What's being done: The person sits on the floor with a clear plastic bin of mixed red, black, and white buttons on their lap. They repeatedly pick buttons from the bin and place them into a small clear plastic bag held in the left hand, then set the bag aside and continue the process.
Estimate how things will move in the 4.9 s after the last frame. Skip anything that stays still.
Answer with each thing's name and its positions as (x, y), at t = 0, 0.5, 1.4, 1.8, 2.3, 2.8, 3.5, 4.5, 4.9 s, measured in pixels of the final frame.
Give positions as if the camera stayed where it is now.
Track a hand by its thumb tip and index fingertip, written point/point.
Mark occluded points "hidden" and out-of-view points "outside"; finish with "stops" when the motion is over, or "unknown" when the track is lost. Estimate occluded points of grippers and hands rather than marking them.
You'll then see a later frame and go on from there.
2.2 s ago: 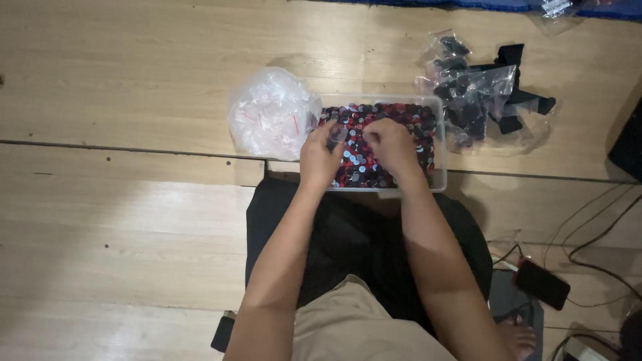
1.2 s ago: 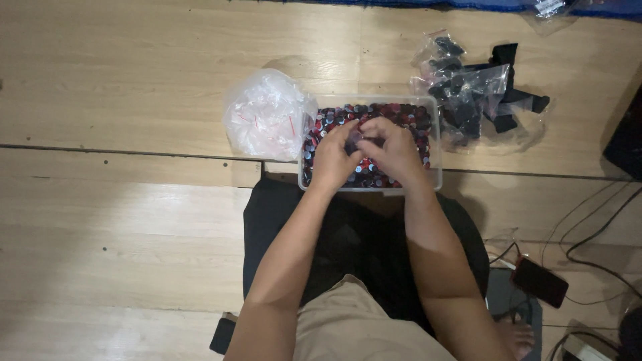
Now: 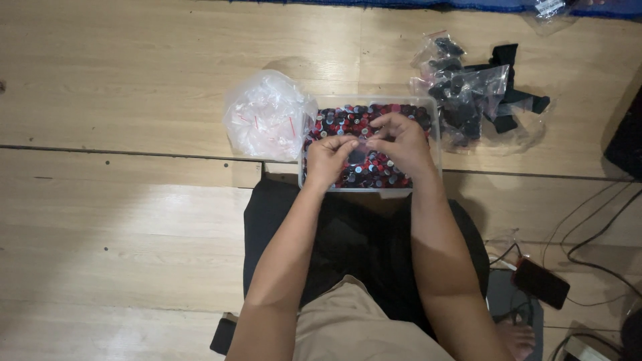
small clear zip bag: (358, 153) (364, 148) (366, 139) hidden hidden hidden hidden hidden hidden
left hand: (354, 144)/(355, 140) (360, 147)/(359, 144) (328, 130)/(327, 128) (286, 137)/(291, 133) (277, 135)/(279, 137) (261, 110)/(263, 104) (355, 151)/(356, 148) (345, 142)/(348, 147) (346, 143)/(347, 150)
right hand: (370, 143)/(373, 126) (367, 145)/(370, 130) (379, 133)/(379, 129) (420, 111)/(419, 104) (362, 137)/(361, 128) (360, 136)/(360, 129) (365, 133)/(363, 127) (351, 147)/(353, 143) (363, 138)/(365, 139)

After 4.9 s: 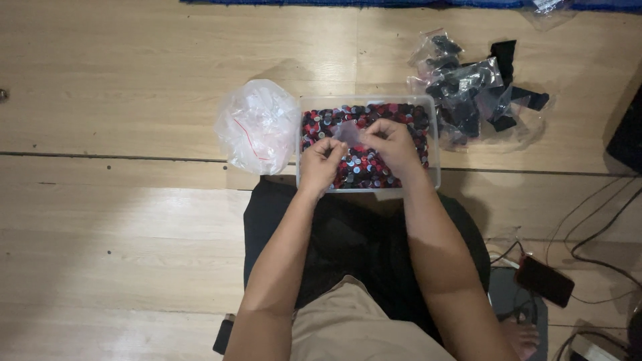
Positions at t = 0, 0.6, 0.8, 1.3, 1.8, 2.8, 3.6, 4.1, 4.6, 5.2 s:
small clear zip bag: (348, 133) (349, 149) (350, 150) (347, 148) (355, 126) (344, 144) (325, 140) (324, 140) (340, 146) (329, 148)
left hand: (344, 144)/(345, 150) (347, 146)/(347, 147) (347, 148)/(346, 148) (351, 147)/(346, 148) (257, 121)/(241, 114) (344, 150)/(344, 131) (332, 141)/(329, 135) (333, 141)/(330, 136) (343, 152)/(342, 139) (335, 147)/(332, 140)
right hand: (361, 139)/(363, 139) (354, 145)/(356, 145) (355, 146)/(354, 141) (353, 145)/(349, 139) (366, 134)/(362, 128) (345, 146)/(345, 138) (380, 151)/(365, 149) (361, 163)/(359, 160) (364, 148)/(365, 145) (364, 155)/(361, 151)

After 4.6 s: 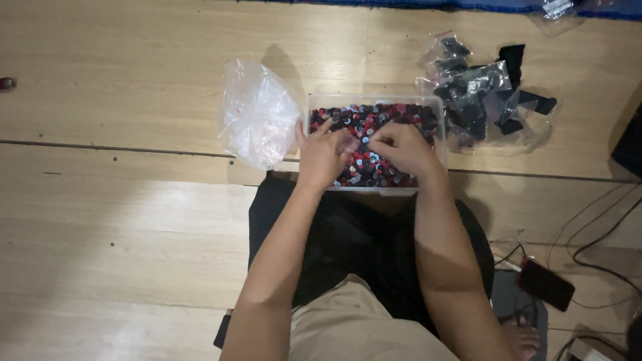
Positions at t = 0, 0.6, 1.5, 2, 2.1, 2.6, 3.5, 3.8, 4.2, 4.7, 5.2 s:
small clear zip bag: (347, 144) (336, 146) (326, 133) (341, 145) (343, 146) (335, 141) (341, 143) (334, 138) (339, 144) (336, 139) (340, 144)
left hand: (350, 151)/(349, 137) (343, 145)/(340, 138) (336, 137)/(332, 126) (343, 150)/(342, 136) (345, 150)/(341, 138) (341, 144)/(338, 134) (347, 153)/(342, 136) (341, 141)/(335, 130) (344, 149)/(340, 136) stops
right hand: (372, 147)/(372, 144) (371, 154)/(368, 150) (380, 140)/(377, 133) (371, 142)/(368, 136) (360, 144)/(358, 133) (363, 144)/(363, 139) (354, 134)/(355, 132) (360, 157)/(360, 150) (373, 142)/(368, 140) (353, 140)/(352, 131) (363, 143)/(364, 144)

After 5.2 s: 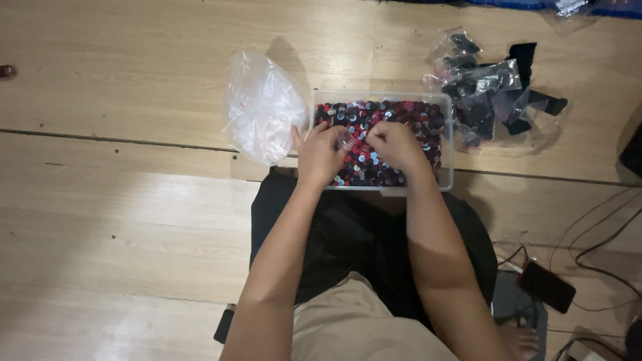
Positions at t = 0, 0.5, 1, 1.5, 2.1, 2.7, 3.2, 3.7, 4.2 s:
small clear zip bag: (345, 140) (334, 132) (341, 139) (344, 140) (341, 138) (344, 141) (337, 135) (343, 138) (337, 135)
right hand: (369, 139)/(370, 140) (359, 145)/(358, 140) (362, 147)/(363, 144) (371, 141)/(369, 137) (370, 164)/(371, 156) (354, 136)/(354, 131) (361, 156)/(360, 152) (354, 132)/(353, 128) (358, 157)/(358, 152)

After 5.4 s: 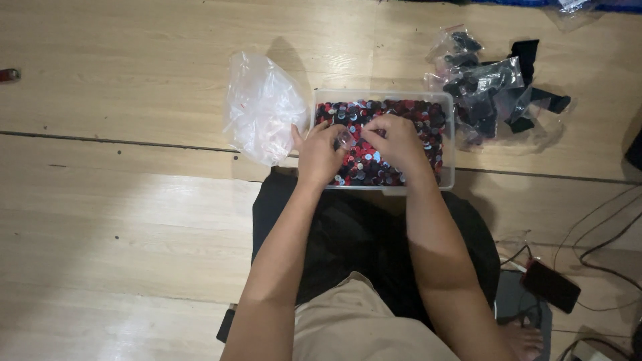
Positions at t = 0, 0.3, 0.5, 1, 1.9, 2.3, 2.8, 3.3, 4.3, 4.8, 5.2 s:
small clear zip bag: (345, 140) (342, 136) (341, 134) (343, 136) (339, 133) (332, 128) (336, 132) (339, 134) (341, 133) (338, 133) (342, 137)
left hand: (349, 145)/(345, 131) (348, 144)/(344, 128) (346, 142)/(343, 129) (346, 143)/(343, 127) (345, 138)/(343, 128) (342, 132)/(335, 118) (343, 136)/(343, 129) (347, 139)/(344, 127) (346, 141)/(344, 128) (344, 138)/(343, 127) (348, 145)/(346, 129)
right hand: (365, 135)/(366, 130) (361, 126)/(360, 119) (363, 141)/(362, 136) (356, 131)/(356, 129) (357, 133)/(358, 129) (348, 151)/(349, 145) (374, 141)/(372, 135) (350, 136)/(351, 128) (354, 128)/(353, 121) (365, 154)/(367, 150) (368, 137)/(371, 135)

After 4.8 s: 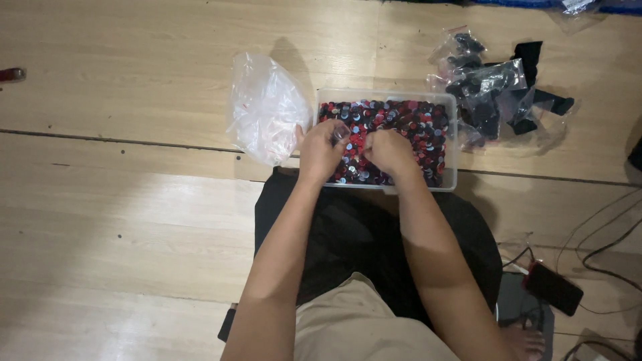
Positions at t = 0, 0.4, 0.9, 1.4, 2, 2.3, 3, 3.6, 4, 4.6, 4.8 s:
right hand: (367, 155)/(369, 151) (370, 138)/(373, 135) (359, 126)/(361, 124) (364, 156)/(365, 152) (355, 133)/(353, 128) (356, 157)/(356, 157) (364, 136)/(364, 128) (352, 154)/(352, 153) (364, 134)/(362, 126) (364, 161)/(360, 165) (402, 134)/(394, 131)

